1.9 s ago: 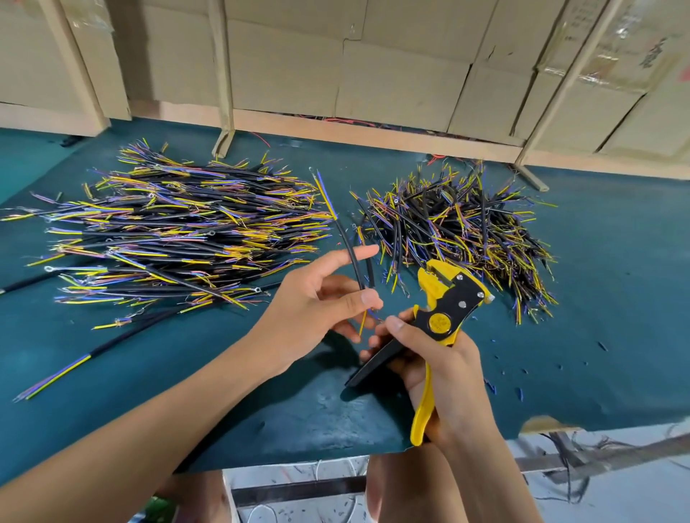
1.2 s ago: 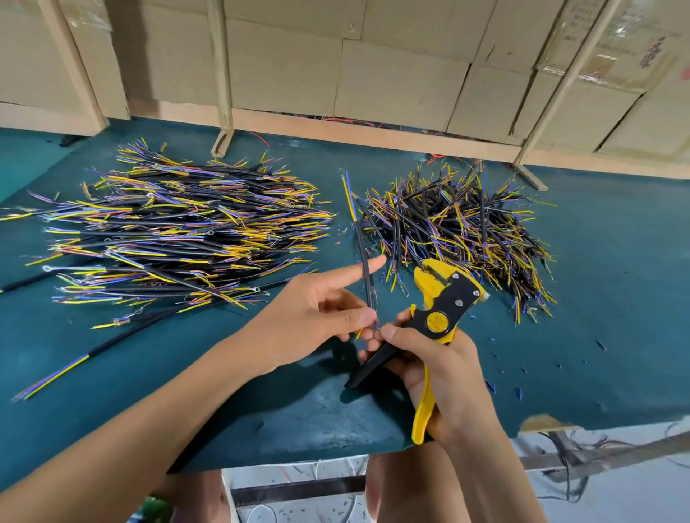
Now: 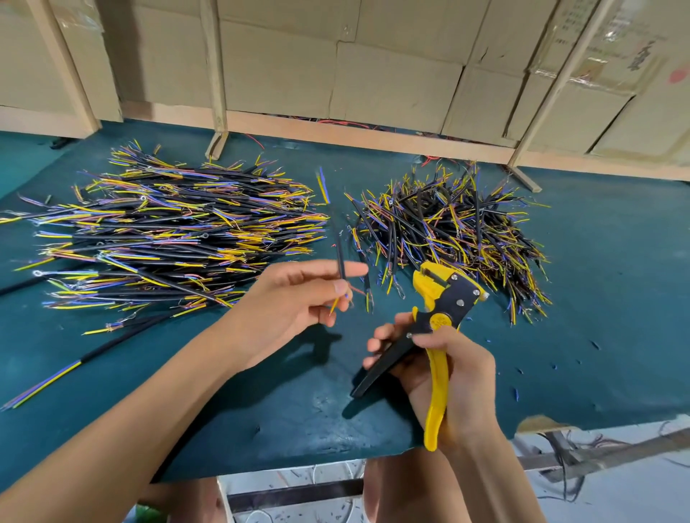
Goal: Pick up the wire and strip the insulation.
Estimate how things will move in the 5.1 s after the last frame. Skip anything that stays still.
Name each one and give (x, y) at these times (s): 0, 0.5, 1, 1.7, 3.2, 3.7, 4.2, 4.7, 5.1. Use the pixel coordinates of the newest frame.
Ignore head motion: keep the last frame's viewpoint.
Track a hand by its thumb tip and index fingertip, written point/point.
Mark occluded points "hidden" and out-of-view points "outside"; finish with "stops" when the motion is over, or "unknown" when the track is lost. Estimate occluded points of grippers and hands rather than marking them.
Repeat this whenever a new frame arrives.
yellow and black wire stripper: (439, 322) (420, 298) (379, 311) stops
black cable with coloured leads: (339, 248) (296, 198) (300, 197) (316, 197) (254, 216) (268, 225) (261, 234) (258, 242) (266, 218)
left hand: (346, 293)/(367, 277) (325, 248)/(347, 218) (326, 252)/(346, 224) (329, 260)/(349, 237) (309, 245)/(320, 234) (323, 258)/(339, 248) (322, 262)/(332, 265) (323, 259)/(329, 268) (319, 247)/(325, 254)
right hand: (402, 343)/(389, 324) (393, 296)/(378, 307) (346, 321)/(325, 329) (334, 338)/(333, 344) (334, 341)/(331, 339) (334, 343)/(330, 341) (327, 336)/(332, 348) (329, 339)/(335, 357) (332, 343)/(337, 353)

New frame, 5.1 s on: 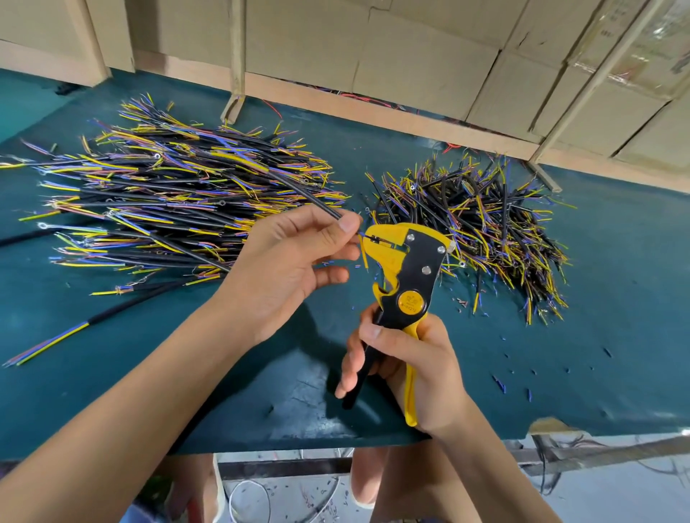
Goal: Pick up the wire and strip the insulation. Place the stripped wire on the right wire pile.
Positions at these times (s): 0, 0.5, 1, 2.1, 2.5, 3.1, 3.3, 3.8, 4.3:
yellow and black wire stripper: (410, 303) (415, 295) (418, 298) (447, 291) (446, 291) (466, 295) (479, 298) (464, 297) (447, 293)
black cable with coloured leads: (299, 189) (300, 188) (280, 203) hidden hidden hidden hidden hidden hidden
black cable with coloured leads: hidden hidden hidden hidden hidden (343, 243) (320, 292) (316, 292) (310, 286)
right hand: (355, 328)/(361, 339) (368, 329)/(375, 342) (369, 329)/(363, 331) (392, 301)/(393, 306) (394, 298)/(390, 306) (408, 296)/(406, 298) (418, 290)/(417, 289) (395, 304)/(405, 293) (378, 309)/(390, 301)

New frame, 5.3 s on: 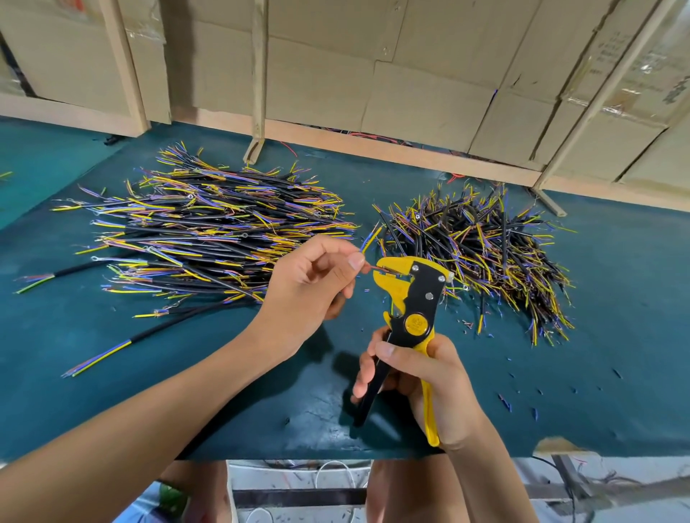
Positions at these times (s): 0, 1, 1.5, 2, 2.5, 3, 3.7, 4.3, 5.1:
yellow and black wire stripper: (416, 325) (428, 321) (426, 325) (423, 328) (420, 331) (419, 330) (443, 320) (439, 321) (458, 319)
black cable with coloured leads: (318, 283) (313, 278) (319, 279) (318, 280) (323, 282) (319, 283) (457, 206) hidden hidden
left hand: (356, 258)/(359, 262) (347, 254)/(349, 256) (343, 263)/(356, 255) (338, 261)/(351, 252) (342, 264)/(355, 255) (346, 264)/(359, 256) (455, 195)/(481, 173) (300, 245)/(299, 242) (392, 301)/(417, 258)
right hand: (370, 345)/(371, 352) (384, 342)/(373, 340) (381, 342)/(374, 345) (381, 342)/(375, 347) (377, 350)/(370, 352) (374, 350)/(376, 360) (396, 329)/(388, 335) (392, 334)/(385, 338) (407, 323)/(397, 322)

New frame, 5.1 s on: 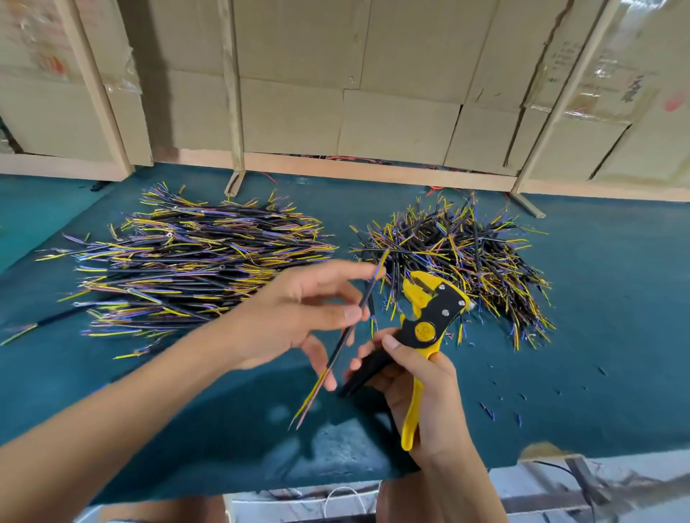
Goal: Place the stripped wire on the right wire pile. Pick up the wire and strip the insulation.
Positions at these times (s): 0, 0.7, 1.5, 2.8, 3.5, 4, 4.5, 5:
yellow and black wire stripper: (425, 332) (394, 342) (405, 336) (407, 334) (400, 338) (409, 336) (420, 334) (413, 305)
black cable with coloured leads: (345, 334) (320, 300) (283, 193) hidden hidden hidden hidden hidden
black cable with coloured leads: hidden hidden hidden (316, 268) (348, 343) (338, 312) (340, 337) (317, 232)
left hand: (357, 321)/(381, 277) (313, 285)/(308, 244) (271, 210)/(289, 192) (356, 217)/(353, 190) (356, 287)/(345, 256) (332, 285)/(324, 266) (376, 332)/(376, 334) (312, 272)/(305, 280)
right hand: (375, 342)/(368, 341) (345, 368)/(347, 359) (351, 362)/(355, 351) (359, 349)/(358, 346) (346, 373)/(351, 350) (353, 361)/(357, 351) (368, 352)/(366, 345) (367, 315)/(368, 317)

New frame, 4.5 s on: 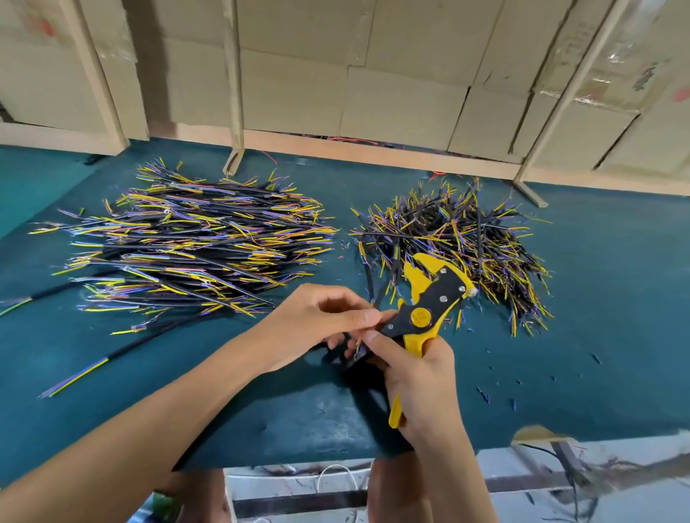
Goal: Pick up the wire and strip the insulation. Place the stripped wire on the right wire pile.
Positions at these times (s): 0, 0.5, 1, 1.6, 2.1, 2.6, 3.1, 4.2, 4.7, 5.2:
yellow and black wire stripper: (420, 317) (414, 288) (413, 289) (393, 292) stops
black cable with coloured leads: (340, 318) (319, 212) hidden hidden hidden hidden hidden hidden hidden hidden
black cable with coloured leads and ring terminal: hidden hidden hidden (322, 266) (259, 219) hidden hidden hidden hidden hidden
black cable with coloured leads and ring terminal: (265, 301) (265, 301) (265, 301) (265, 301) (265, 301) (269, 298) (289, 220) hidden hidden hidden
left hand: (377, 314)/(376, 316) (313, 252)/(306, 261) (264, 280)/(268, 277) (312, 224)/(319, 213) (266, 178)/(269, 160) (280, 299)/(278, 293) (294, 211)/(300, 213) (268, 280)/(271, 277) (279, 225)/(285, 221) (309, 247)/(317, 240)
right hand: (367, 334)/(365, 327) (367, 298)/(369, 299) (369, 298)/(367, 301) (351, 316)/(348, 307) (346, 322)/(341, 309) (349, 318)/(345, 308) (352, 310)/(347, 303) (347, 314)/(342, 305) (349, 314)/(342, 307) (345, 321)/(343, 308)

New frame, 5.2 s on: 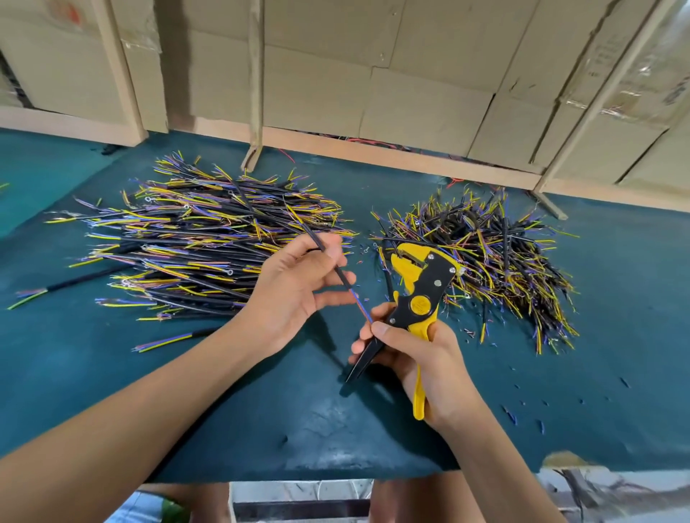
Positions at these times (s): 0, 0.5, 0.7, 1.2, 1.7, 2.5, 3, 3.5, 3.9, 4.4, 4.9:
yellow and black wire stripper: (419, 306) (418, 303) (419, 302) (428, 300) (423, 300) (420, 300) (410, 309) (427, 303) (428, 302) (441, 302) (432, 305)
black cable with coloured leads: (213, 330) (213, 330) (213, 330) (213, 330) (213, 330) (322, 306) (336, 275) (327, 271) (333, 271) (328, 280) (318, 279)
left hand: (337, 252)/(343, 244) (319, 189)/(339, 195) (323, 230)/(342, 226) (334, 286)/(352, 271) (289, 284)/(298, 262) (331, 277)/(347, 257) (319, 246)/(316, 228) (352, 289)/(356, 285) (352, 290)/(361, 286) (350, 316)/(362, 302) (344, 317)/(353, 317)
right hand: (371, 330)/(369, 317) (365, 328)/(366, 314) (367, 328)/(367, 315) (384, 310)/(374, 308) (381, 316)/(372, 309) (378, 320)/(369, 311) (362, 343)/(360, 325) (371, 326)/(376, 312) (374, 323)/(377, 308) (385, 322)/(387, 305) (375, 323)/(377, 310)

